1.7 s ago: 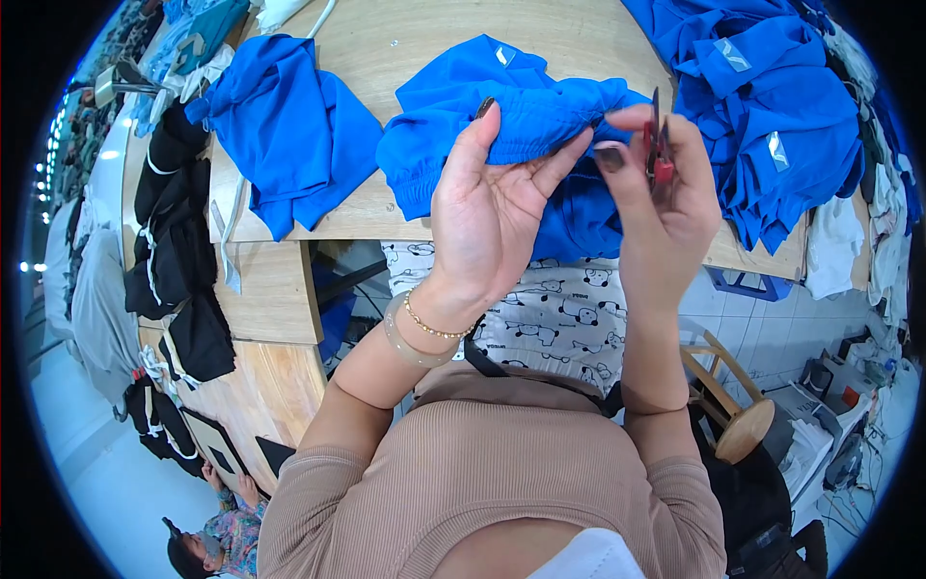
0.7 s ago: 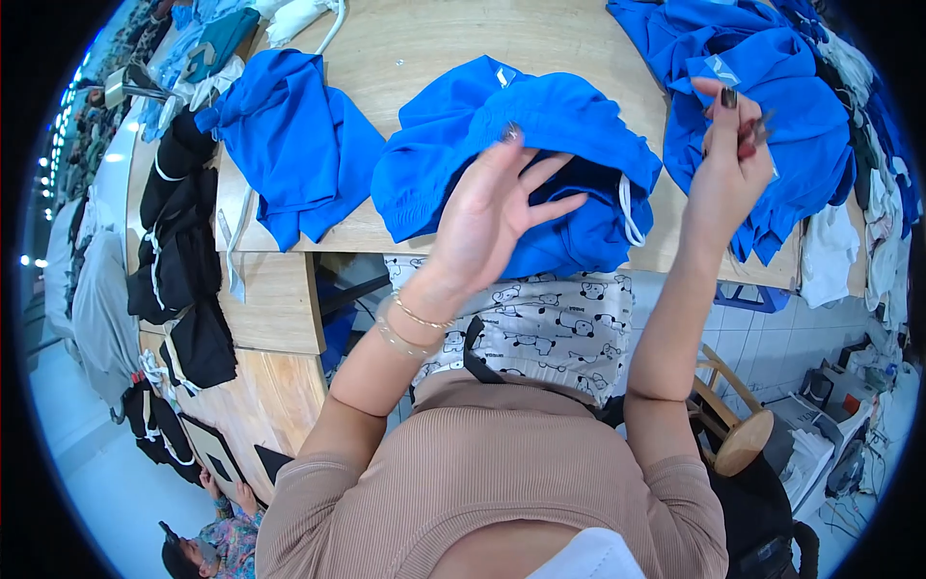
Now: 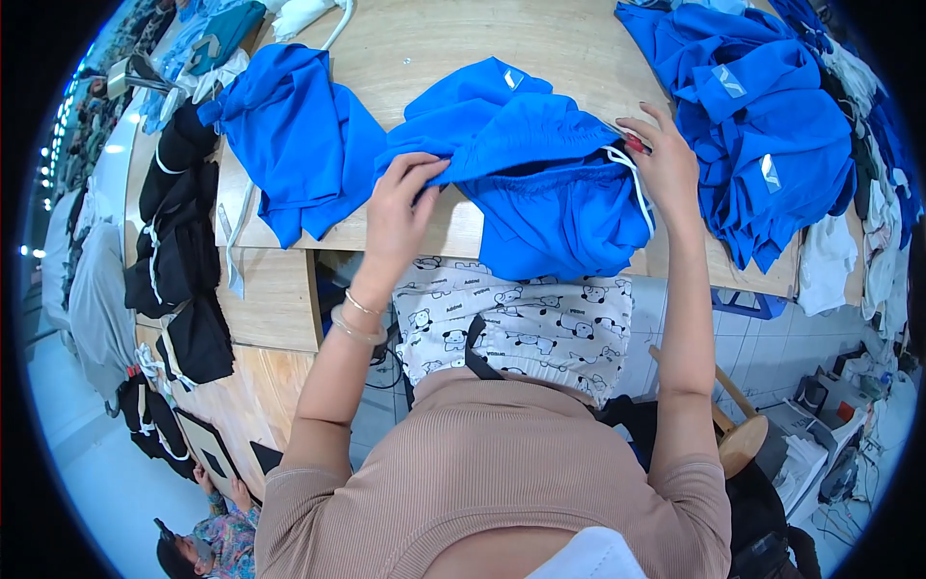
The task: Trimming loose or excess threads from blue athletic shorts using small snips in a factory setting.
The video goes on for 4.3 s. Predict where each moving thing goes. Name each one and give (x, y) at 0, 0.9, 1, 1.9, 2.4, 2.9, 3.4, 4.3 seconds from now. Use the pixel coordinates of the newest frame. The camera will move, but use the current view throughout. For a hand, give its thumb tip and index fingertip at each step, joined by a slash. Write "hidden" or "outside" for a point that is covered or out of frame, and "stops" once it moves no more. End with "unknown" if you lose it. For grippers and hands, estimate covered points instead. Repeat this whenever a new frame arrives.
blue athletic shorts: (528, 174) (538, 154) (539, 155) (559, 181) (558, 169) (562, 130) (566, 138) (594, 154)
red-handled thread snips: (631, 140) (746, 100) (739, 101) (661, 111) (665, 108) (768, 60) (745, 42) (750, 57)
left hand: (437, 189)/(444, 168) (373, 65)/(392, 69) (368, 68)/(387, 70) (569, 183)/(561, 175) (574, 27)/(566, 37) (359, 58)/(367, 53) (423, 78)/(417, 68) (525, 164)/(556, 108)
right hand: (632, 145)/(628, 123) (717, 95)/(710, 90) (710, 93)/(703, 90) (641, 108)/(639, 114) (648, 129)/(640, 104) (726, 66)/(715, 59) (710, 49)/(692, 45) (713, 55)/(701, 57)

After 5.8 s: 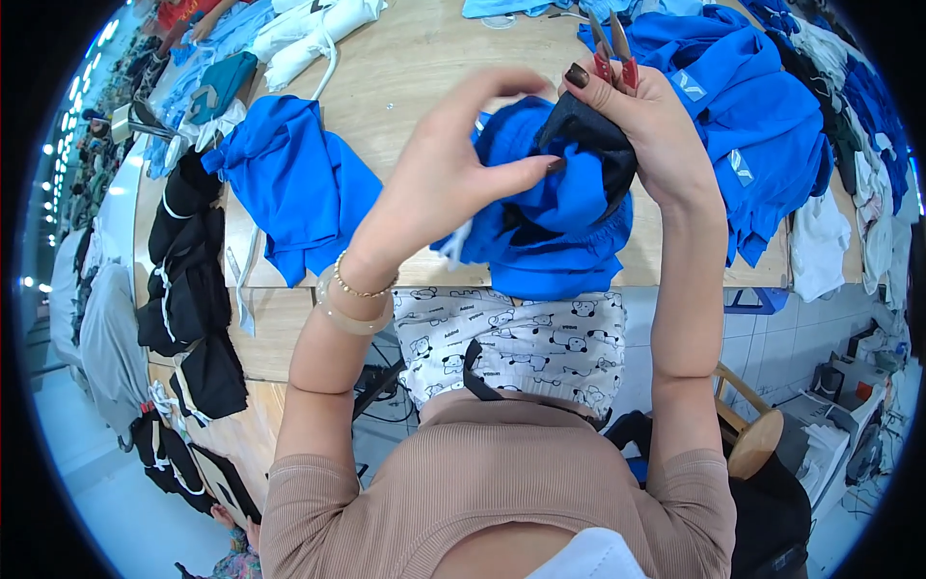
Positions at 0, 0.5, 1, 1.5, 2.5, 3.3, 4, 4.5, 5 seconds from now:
blue athletic shorts: (550, 195) (549, 204) (548, 206) (543, 208) (524, 220) (520, 213) stops
red-handled thread snips: (615, 61) (627, 63) (613, 71) (644, 136) (615, 150) (632, 105) (622, 100) (619, 102) (636, 158)
left hand: (540, 152)/(528, 93) (516, 202)/(564, 172) (566, 233)/(573, 196) (523, 189)/(520, 150) (497, 214)/(551, 146) (513, 142)/(495, 177) (507, 190)/(516, 167) (509, 183)/(513, 173) (518, 178)/(521, 170)
right hand: (569, 71)/(567, 95) (575, 85)/(580, 105) (564, 96)/(564, 104) (579, 133)/(589, 141) (587, 180)/(574, 133) (593, 132)/(591, 98) (583, 129)/(583, 98) (587, 129)/(585, 101) (626, 169)/(596, 165)

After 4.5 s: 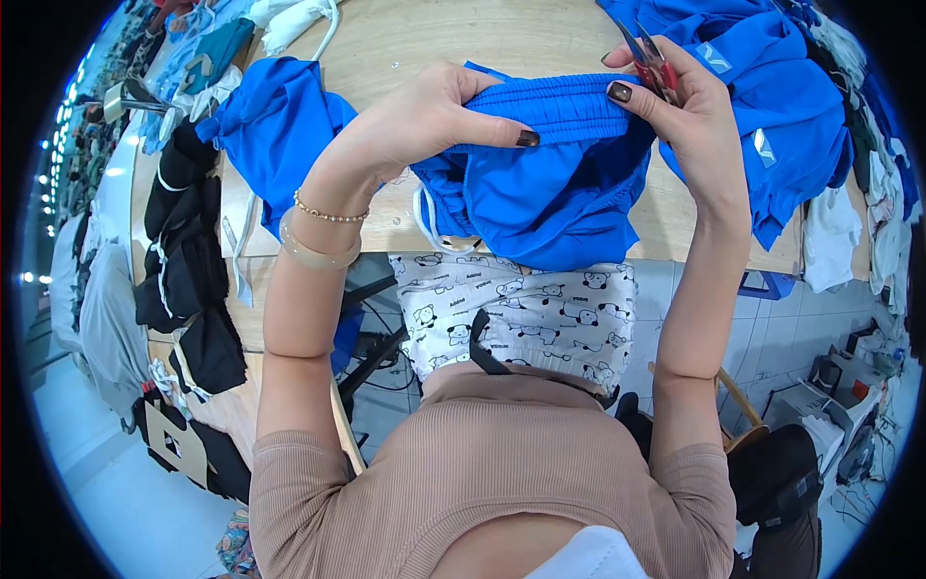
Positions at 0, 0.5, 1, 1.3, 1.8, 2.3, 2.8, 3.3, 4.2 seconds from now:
red-handled thread snips: (650, 65) (667, 125) (602, 171) (599, 168) (598, 167) (606, 169) stops
left hand: (528, 142)/(531, 133) (539, 137)/(541, 130) (551, 141)/(554, 133) (549, 140)/(550, 135) (545, 142)/(549, 128) (561, 137)/(566, 128) (563, 135)/(569, 118) (559, 132)/(568, 110) (560, 133)/(563, 116)
right hand: (614, 91)/(611, 62) (658, 136)/(624, 129) (596, 183)/(571, 199) (591, 180)/(571, 204) (591, 179)/(568, 202) (596, 183)/(573, 194) stops

